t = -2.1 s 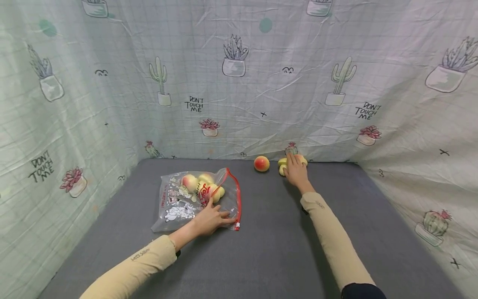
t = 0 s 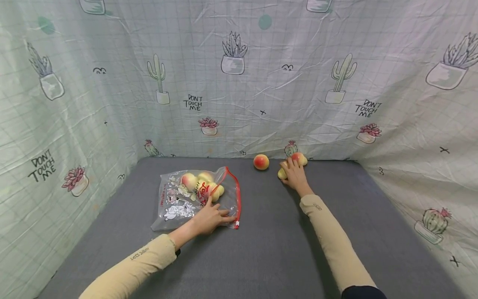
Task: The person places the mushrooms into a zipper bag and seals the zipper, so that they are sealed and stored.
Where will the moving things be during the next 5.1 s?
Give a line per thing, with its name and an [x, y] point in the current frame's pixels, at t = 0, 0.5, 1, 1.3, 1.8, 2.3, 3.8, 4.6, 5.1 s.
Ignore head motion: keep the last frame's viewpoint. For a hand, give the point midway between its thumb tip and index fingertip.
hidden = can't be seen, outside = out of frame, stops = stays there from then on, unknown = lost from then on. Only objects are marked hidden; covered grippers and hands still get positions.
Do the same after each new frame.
yellow toy mushroom with red cap: [285, 171] [286, 172] [287, 172] [286, 173] [287, 175] [284, 178] [267, 185] [254, 188] [246, 189]
right hand: [280, 172] [280, 175] [282, 176] [283, 176] [283, 178] [279, 181] [262, 189] [252, 192] [246, 194]

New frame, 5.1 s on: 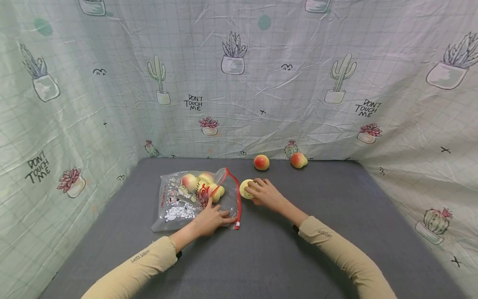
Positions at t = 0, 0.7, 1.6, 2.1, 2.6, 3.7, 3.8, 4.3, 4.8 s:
yellow toy mushroom with red cap: [247, 189] [238, 191] [232, 195] [233, 197] [234, 198] [225, 195] stops
right hand: [247, 195] [241, 196] [236, 199] [238, 202] [241, 205] [233, 204] stops

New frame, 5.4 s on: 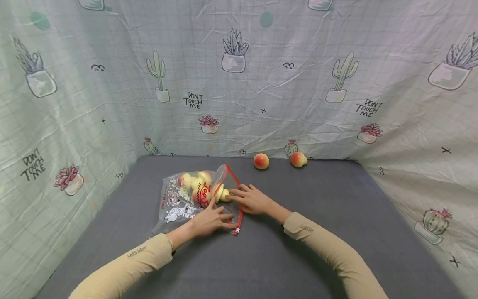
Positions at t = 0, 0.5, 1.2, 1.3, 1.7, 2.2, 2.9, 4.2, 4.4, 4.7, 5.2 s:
right hand: [230, 202] [230, 203] [228, 204] [228, 203] [227, 203] [228, 203] [238, 199] [294, 166] [298, 164] [297, 160] [295, 160]

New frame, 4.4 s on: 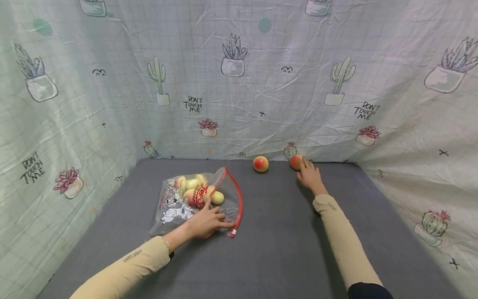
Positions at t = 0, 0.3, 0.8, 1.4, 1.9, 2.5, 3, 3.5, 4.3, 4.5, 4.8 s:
yellow toy mushroom with red cap: [297, 162] [297, 162] [297, 161] [296, 164] [295, 164] [295, 164] [294, 165] [288, 170] [281, 179] [278, 181] [273, 185]
right hand: [297, 166] [296, 163] [295, 162] [290, 166] [287, 168] [290, 166] [292, 169] [286, 175] [276, 184] [274, 187] [268, 191]

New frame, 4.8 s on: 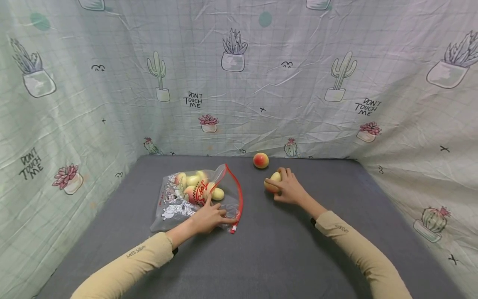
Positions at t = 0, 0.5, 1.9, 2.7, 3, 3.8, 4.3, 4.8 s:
yellow toy mushroom with red cap: [273, 182] [265, 187] [241, 194] [231, 197] [232, 198] [229, 200] [227, 202] [223, 202]
right hand: [269, 188] [261, 193] [237, 201] [226, 204] [226, 204] [236, 204] [236, 209] [234, 210]

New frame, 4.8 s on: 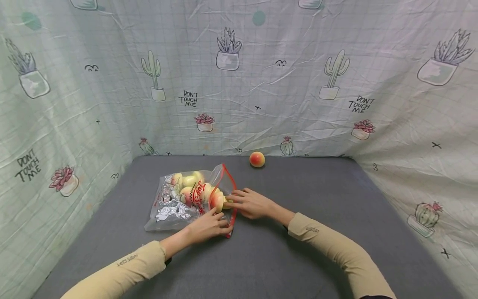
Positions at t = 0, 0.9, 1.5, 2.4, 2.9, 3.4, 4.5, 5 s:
yellow toy mushroom with red cap: [220, 201] [215, 199] [213, 200] [211, 200] [208, 198] stops
left hand: [226, 232] [223, 227] [220, 228] stops
right hand: [230, 209] [224, 210] [221, 209] [221, 208] [219, 206] [216, 205] [228, 195] [235, 189]

